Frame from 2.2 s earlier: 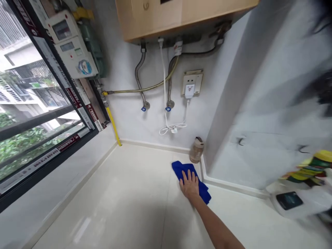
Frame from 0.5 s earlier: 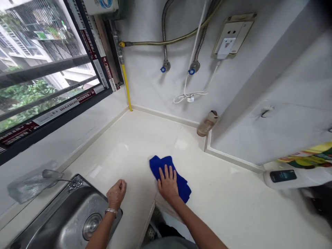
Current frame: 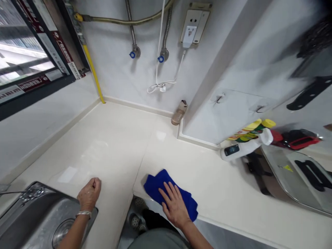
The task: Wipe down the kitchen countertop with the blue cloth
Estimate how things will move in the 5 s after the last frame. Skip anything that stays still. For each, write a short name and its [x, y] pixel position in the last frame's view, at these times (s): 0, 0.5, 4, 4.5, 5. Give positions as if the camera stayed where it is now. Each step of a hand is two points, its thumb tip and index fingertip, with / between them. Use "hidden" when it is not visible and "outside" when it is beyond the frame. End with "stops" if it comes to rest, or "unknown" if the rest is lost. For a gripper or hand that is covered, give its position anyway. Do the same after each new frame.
blue cloth: [170, 194] [232, 210] [191, 200] [231, 217] [165, 193]
right hand: [164, 202]/[159, 189] [222, 214]/[222, 198] [183, 211]/[172, 203] [216, 224]/[214, 213] [158, 203]/[149, 194]

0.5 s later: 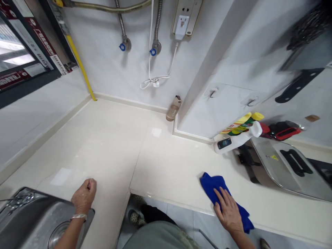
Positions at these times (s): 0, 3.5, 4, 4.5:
blue cloth: [225, 201] [187, 194] [224, 207] [162, 189]
right hand: [216, 204]/[216, 190] [180, 205]/[168, 198] [211, 214]/[209, 204] [155, 199]/[146, 191]

